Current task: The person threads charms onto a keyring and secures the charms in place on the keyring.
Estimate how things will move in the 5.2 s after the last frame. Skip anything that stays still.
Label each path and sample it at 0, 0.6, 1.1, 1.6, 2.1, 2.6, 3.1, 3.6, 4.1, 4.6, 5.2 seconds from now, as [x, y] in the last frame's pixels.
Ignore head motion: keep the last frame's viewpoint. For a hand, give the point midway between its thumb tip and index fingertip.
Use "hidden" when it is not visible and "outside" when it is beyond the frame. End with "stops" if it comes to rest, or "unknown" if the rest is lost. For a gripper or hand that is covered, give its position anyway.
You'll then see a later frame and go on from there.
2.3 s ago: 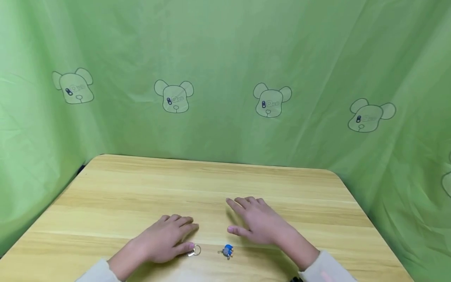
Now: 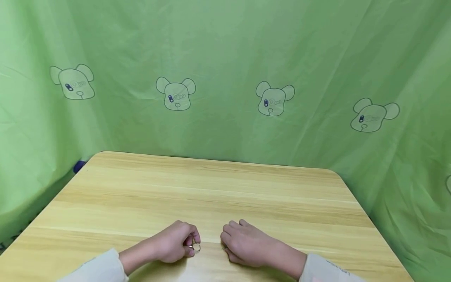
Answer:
silver key on a keyring: [193, 247] [192, 245] [192, 247] [194, 244] [196, 228] [201, 214] [210, 196] stops
small blue figure charm: hidden hidden hidden hidden [227, 227] [227, 210] [227, 193] [231, 189] stops
left hand: [208, 249] [207, 248] [208, 248] [209, 243] [210, 222] [216, 206] [223, 189] [226, 185] stops
right hand: [239, 246] [238, 241] [239, 238] [236, 237] [230, 228] [228, 211] [227, 192] [232, 187] stops

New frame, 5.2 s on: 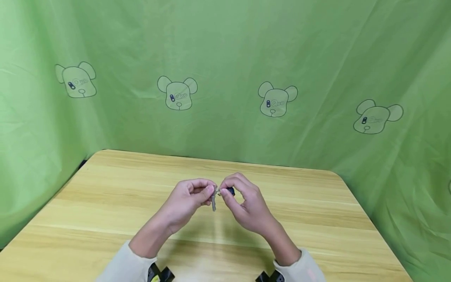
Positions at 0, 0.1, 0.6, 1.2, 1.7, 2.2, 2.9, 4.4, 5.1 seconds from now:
small blue figure charm: [230, 191] [230, 191] [229, 193] [231, 193] [231, 193] [230, 194] [228, 196] [229, 200] [225, 196]

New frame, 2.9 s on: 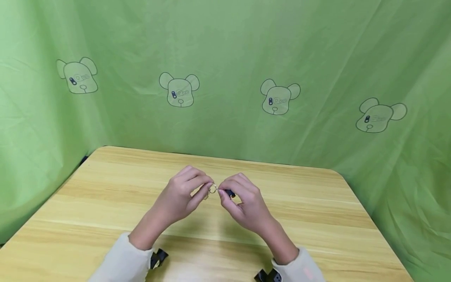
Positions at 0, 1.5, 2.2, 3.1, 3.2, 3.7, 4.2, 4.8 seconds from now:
small blue figure charm: [230, 193] [231, 198] [226, 194] [213, 201] [212, 200] [215, 201] stops

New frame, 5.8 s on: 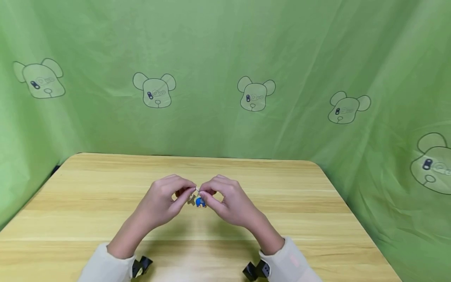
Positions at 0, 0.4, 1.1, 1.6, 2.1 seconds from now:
silver key on a keyring: [193, 197] [195, 196] [194, 195] [192, 217] [206, 223]
small blue figure charm: [201, 202] [201, 202] [201, 203] [204, 223] [214, 228]
left hand: [206, 189] [207, 189] [205, 187] [205, 210] [214, 217]
right hand: [212, 194] [212, 193] [211, 195] [214, 217] [225, 220]

